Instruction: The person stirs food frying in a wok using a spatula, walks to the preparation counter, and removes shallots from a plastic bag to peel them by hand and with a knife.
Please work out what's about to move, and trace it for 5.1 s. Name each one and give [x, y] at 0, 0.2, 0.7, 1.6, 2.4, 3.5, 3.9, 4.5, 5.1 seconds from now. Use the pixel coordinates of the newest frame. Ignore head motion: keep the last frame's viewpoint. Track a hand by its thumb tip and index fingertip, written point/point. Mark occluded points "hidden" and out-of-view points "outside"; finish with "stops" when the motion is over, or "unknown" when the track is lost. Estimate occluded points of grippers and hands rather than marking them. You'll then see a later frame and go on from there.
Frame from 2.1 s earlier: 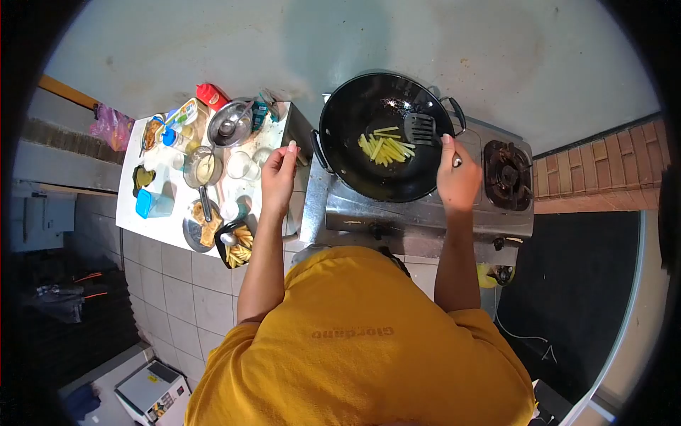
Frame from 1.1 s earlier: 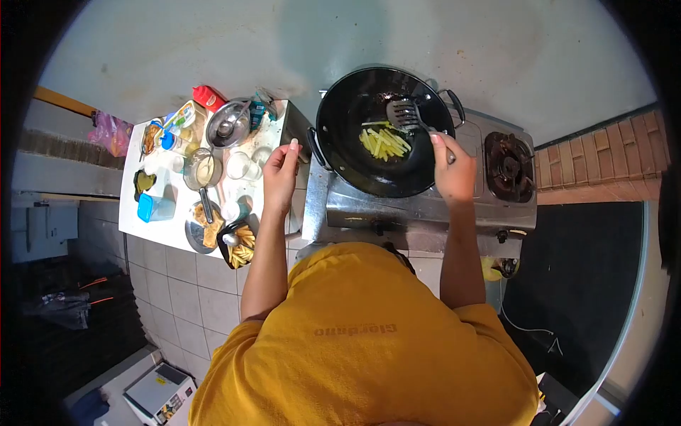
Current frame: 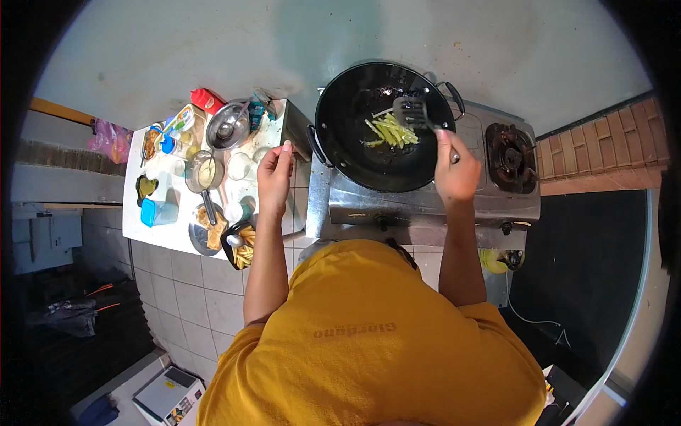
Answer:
slotted spatula: [430, 125] [428, 121] [418, 134] [415, 138] [413, 141] [414, 125] [406, 125] [400, 127] [427, 116]
left hand: [287, 146]/[294, 153] [288, 146]/[295, 151] [286, 145]/[290, 148] [307, 125]/[316, 129] [295, 137]/[301, 144] [312, 143]/[312, 150] stops
right hand: [439, 134]/[440, 136] [436, 127]/[439, 125] [434, 141]/[434, 141] [432, 144]/[431, 145] [429, 147]/[427, 149] [429, 131]/[430, 132] [425, 136]/[425, 135] [416, 142]/[417, 140] [433, 129]/[436, 127]

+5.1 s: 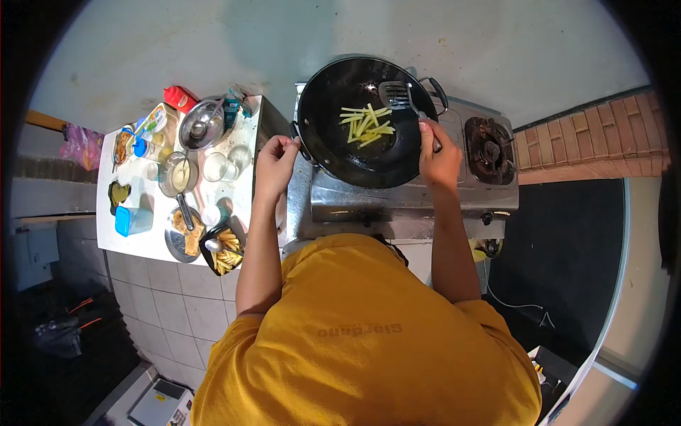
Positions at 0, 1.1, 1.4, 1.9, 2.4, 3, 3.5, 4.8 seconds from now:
slotted spatula: [416, 112] [393, 113] [400, 112] [386, 123] [392, 117] [420, 116] [414, 168] [410, 178]
left hand: [297, 139]/[295, 148] [293, 145]/[293, 152] [290, 144]/[290, 150] [292, 147]/[291, 153] [290, 146]/[292, 151] [291, 146]/[292, 149] [294, 142]/[295, 148] [300, 244]/[309, 248]
right hand: [422, 125]/[425, 123] [409, 123]/[409, 122] [409, 124]/[409, 122] [401, 134]/[401, 132] [407, 132]/[406, 129] [428, 135]/[430, 131] [426, 196]/[423, 185] [440, 297]/[433, 293]

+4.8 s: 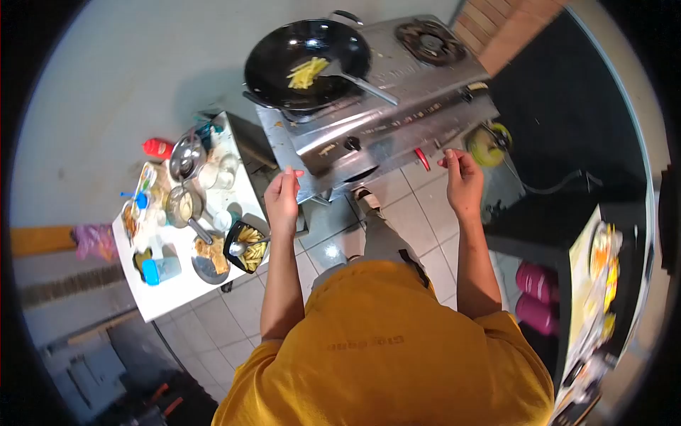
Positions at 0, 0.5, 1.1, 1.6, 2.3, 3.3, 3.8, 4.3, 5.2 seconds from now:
left hand: [289, 170]/[303, 174] [391, 237]/[393, 234] [447, 415]/[445, 409] outside outside outside outside [549, 425]/[556, 418] [572, 412]/[571, 411]
right hand: [448, 152]/[443, 156] [499, 314]/[498, 313] outside outside outside outside outside outside [563, 417]/[561, 417]

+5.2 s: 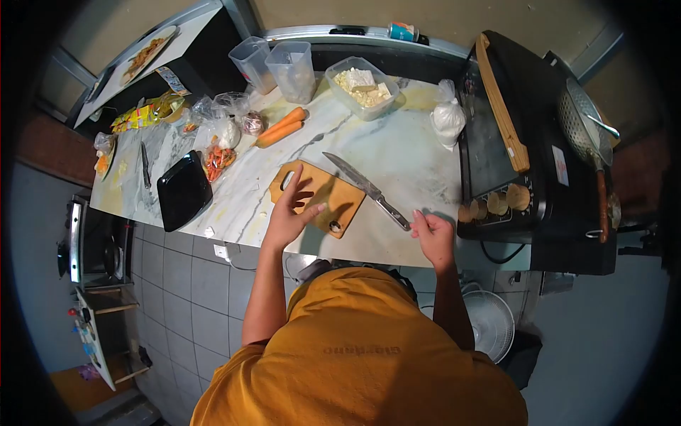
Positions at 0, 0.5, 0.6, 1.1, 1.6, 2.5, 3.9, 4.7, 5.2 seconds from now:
left hand: [316, 189]/[315, 195] [289, 175]/[285, 162] [297, 185]/[289, 165] [298, 177]/[297, 188] [288, 177]/[284, 165] [245, 212]/[232, 195] [138, 390]/[142, 391] [92, 364]/[93, 364] [79, 341]/[78, 343]
right hand: [415, 215]/[411, 222] [396, 206]/[401, 189] [396, 199]/[398, 187] [392, 202]/[396, 185] [382, 196]/[388, 186] [315, 201]/[323, 162] [122, 353]/[116, 345] [87, 343]/[85, 337] [77, 320]/[76, 316]

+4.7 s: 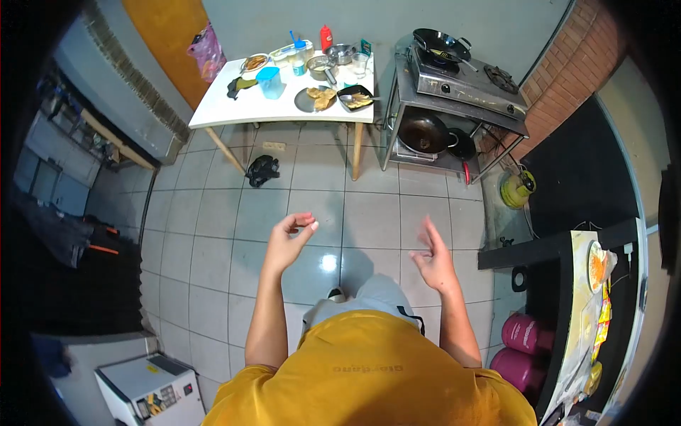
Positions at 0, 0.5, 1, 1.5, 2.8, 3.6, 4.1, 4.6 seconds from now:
small clear cup with blue label: [299, 67] [299, 67] [299, 67] [298, 65] [489, 350] outside outside outside
left hand: [317, 227]/[312, 218] [325, 99]/[312, 88] [305, 63]/[295, 63] [303, 65]/[293, 63] [481, 359]/[504, 346] outside outside outside
right hand: [410, 246]/[419, 230] [384, 109]/[389, 101] [366, 79]/[377, 68] [352, 79]/[364, 77] [348, 394]/[346, 394] outside outside outside

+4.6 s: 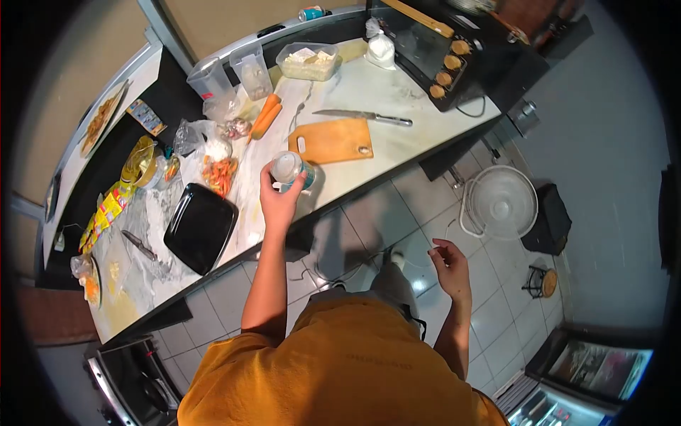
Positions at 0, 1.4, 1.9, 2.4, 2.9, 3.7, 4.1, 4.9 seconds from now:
small clear cup with blue label: [289, 170] [300, 92] stops
left hand: [303, 173]/[279, 163] [320, 74]/[287, 71] [334, 71]/[322, 72] [336, 74]/[328, 76] [350, 74]/[347, 75] [336, 84]/[333, 87] [335, 80]/[333, 83] [325, 83]/[323, 85]
right hand: [432, 252]/[434, 242] [494, 36]/[493, 31] outside outside outside outside outside outside

